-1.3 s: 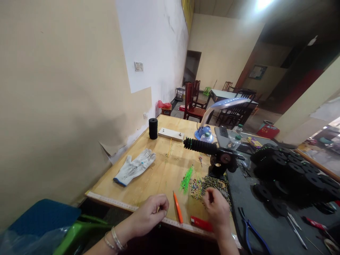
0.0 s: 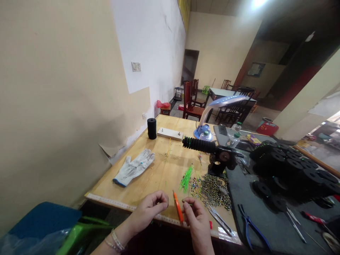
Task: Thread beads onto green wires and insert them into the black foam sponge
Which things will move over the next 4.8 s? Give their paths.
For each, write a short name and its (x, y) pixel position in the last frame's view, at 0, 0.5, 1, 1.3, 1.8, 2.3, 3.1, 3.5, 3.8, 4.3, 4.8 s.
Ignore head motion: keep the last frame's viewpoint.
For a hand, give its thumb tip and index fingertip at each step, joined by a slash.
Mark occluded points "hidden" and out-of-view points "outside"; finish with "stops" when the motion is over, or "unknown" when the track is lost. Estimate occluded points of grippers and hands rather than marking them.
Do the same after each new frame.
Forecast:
thin green line: (177, 204) (180, 205) (181, 204) (181, 203) (177, 196) (169, 198) (171, 197) (172, 198) (172, 197) (170, 196) (172, 194)
left hand: (170, 202)/(165, 207) (170, 207)/(164, 210) (169, 209)/(165, 212) (169, 209)/(164, 212) (170, 196)/(168, 200) (170, 195)/(170, 197) (173, 194)/(171, 198) (173, 195)/(172, 199) (173, 194)/(171, 199) (172, 193)/(171, 197) (172, 191)/(171, 194)
right hand: (185, 203)/(183, 203) (189, 202)/(190, 205) (193, 200)/(192, 204) (192, 198)/(192, 203) (186, 194)/(185, 191) (169, 198)/(171, 205) (172, 197)/(173, 204) (171, 197)/(173, 205) (175, 197)/(172, 203) (172, 199)/(172, 201) (171, 198)/(172, 203)

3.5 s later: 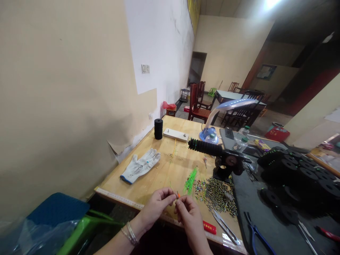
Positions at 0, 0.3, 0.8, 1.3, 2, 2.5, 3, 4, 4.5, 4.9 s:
thin green line: (176, 198) (176, 198) (175, 197) (177, 195) (176, 192) (177, 193) (180, 195) (179, 190) (173, 193) (172, 194)
left hand: (178, 196)/(176, 200) (178, 195)/(176, 200) (177, 194)/(176, 198) (177, 192)/(176, 195) (176, 190)/(175, 193) (177, 192)/(177, 195) (179, 214)/(181, 218) (179, 183)/(175, 187) (174, 177)/(171, 179) (174, 177)/(170, 181)
right hand: (177, 198)/(178, 206) (180, 198)/(177, 204) (177, 200)/(176, 202) (176, 199)/(177, 203) (175, 194)/(177, 201) (178, 197)/(176, 198) (182, 181)/(181, 187) (182, 197)/(180, 195) (172, 210)/(172, 211) (173, 211)/(173, 214)

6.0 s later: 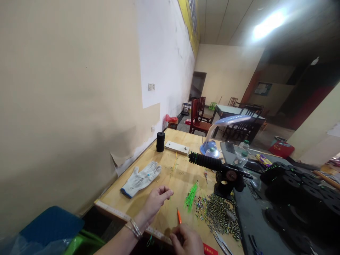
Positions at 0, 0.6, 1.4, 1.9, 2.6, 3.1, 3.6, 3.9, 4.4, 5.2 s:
thin green line: (172, 212) (174, 199) (193, 231) (195, 236) (195, 236) (195, 235) (194, 234) (195, 232) (187, 228) (172, 215)
red lighter: (210, 250) (210, 250) (202, 238) (205, 249) (202, 243) (202, 242) (202, 241) (211, 244) stops
left hand: (174, 191)/(170, 196) (175, 194)/(171, 198) (191, 226)/(188, 232) (190, 231)/(190, 238) (189, 232)/(190, 240) (191, 233)/(191, 239) (193, 232)/(190, 236) (192, 230)/(188, 235) (188, 229)/(185, 235) (171, 206)/(171, 210)
right hand: (173, 235)/(172, 238) (184, 231)/(182, 227) (199, 238)/(200, 237) (207, 225)/(199, 247) (202, 225)/(197, 246) (202, 224)/(196, 246) (198, 240)/(200, 240) (200, 234)/(197, 232) (189, 222)/(187, 225) (173, 218)/(174, 227)

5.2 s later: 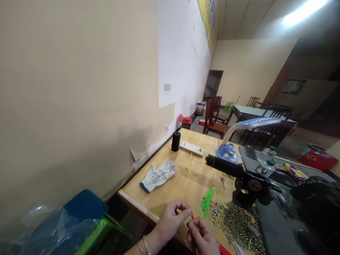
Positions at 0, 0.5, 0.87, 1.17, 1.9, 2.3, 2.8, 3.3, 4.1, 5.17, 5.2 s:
thin green line: (189, 218) (191, 229) (195, 224) (193, 224) (197, 231) (197, 231) (196, 235) (197, 237) stops
small blue bead threader: hidden hidden (173, 189) (189, 217) (196, 228) (197, 230) (195, 230) (197, 234) (198, 236) (196, 233) (196, 233)
left hand: (188, 208)/(188, 212) (165, 174)/(165, 171) (173, 191)/(172, 192) (192, 221)/(187, 225) (199, 234)/(194, 239) (199, 235)/(196, 240) (196, 233)/(195, 238) (199, 239)/(197, 246) (202, 245)/(197, 246) (199, 237)/(194, 244) (199, 237)/(193, 243)
right hand: (190, 222)/(190, 230) (195, 226)/(193, 234) (197, 222)/(196, 228) (195, 222)/(194, 229) (198, 226)/(199, 233) (198, 229)/(196, 230) (200, 234)/(198, 244) (201, 233)/(199, 238) (201, 232)/(200, 241) (200, 236)/(199, 245) (201, 236)/(199, 246)

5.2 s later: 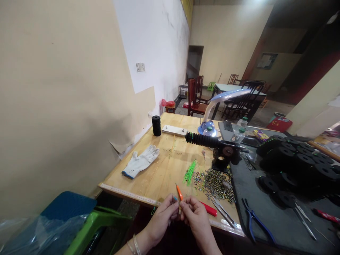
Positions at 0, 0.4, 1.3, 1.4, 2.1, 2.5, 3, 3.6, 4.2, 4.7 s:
thin green line: (179, 203) (177, 207) (177, 206) (177, 206) (172, 198) (172, 198) (173, 192) (174, 187) (175, 180) (175, 179)
orange needle tool: (180, 194) (180, 194) (180, 194) (180, 194) (180, 194) (180, 194) (172, 188) (176, 193) (178, 197) (177, 197)
small blue bead threader: (175, 199) (174, 198) (175, 199) (175, 199) (170, 185) (152, 165) (149, 162) (145, 158) hidden hidden
left hand: (180, 201)/(177, 207) (180, 202)/(176, 207) (181, 204)/(178, 208) (181, 204)/(178, 208) (176, 189)/(173, 193) (157, 167)/(157, 171) (155, 162)/(150, 156) (178, 182)/(175, 184) (178, 169)/(175, 172) (179, 165)/(175, 169)
right hand: (181, 201)/(182, 208) (179, 206)/(179, 219) (178, 203)/(179, 217) (178, 203)/(179, 216) (171, 198)/(176, 206) (174, 197)/(177, 205) (178, 188)/(177, 191) (176, 184)/(174, 189) (178, 184)/(174, 189) (178, 186)/(173, 192)

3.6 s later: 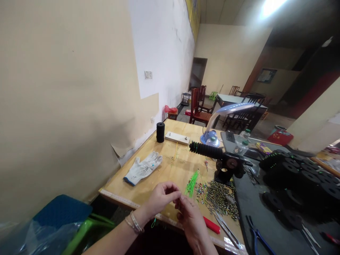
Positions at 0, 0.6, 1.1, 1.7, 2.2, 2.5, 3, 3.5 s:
thin green line: (178, 198) (178, 191) (179, 190) (192, 207) (196, 208) (197, 210) (197, 211) (193, 207)
orange needle tool: (181, 206) (183, 210) (181, 209) (190, 214) stops
left hand: (183, 193)/(180, 195) (183, 179)/(179, 182) (183, 176)/(179, 179) (195, 206)/(190, 208) (199, 185)/(200, 186) (201, 183)/(203, 184) (201, 181)/(202, 183) (195, 198)/(190, 204)
right hand: (180, 195)/(177, 200) (181, 195)/(177, 201) (181, 198)/(176, 204) (193, 208)/(190, 214) (198, 220)/(195, 225) (200, 219)/(196, 224) (201, 219)/(197, 224) (196, 210)/(192, 214)

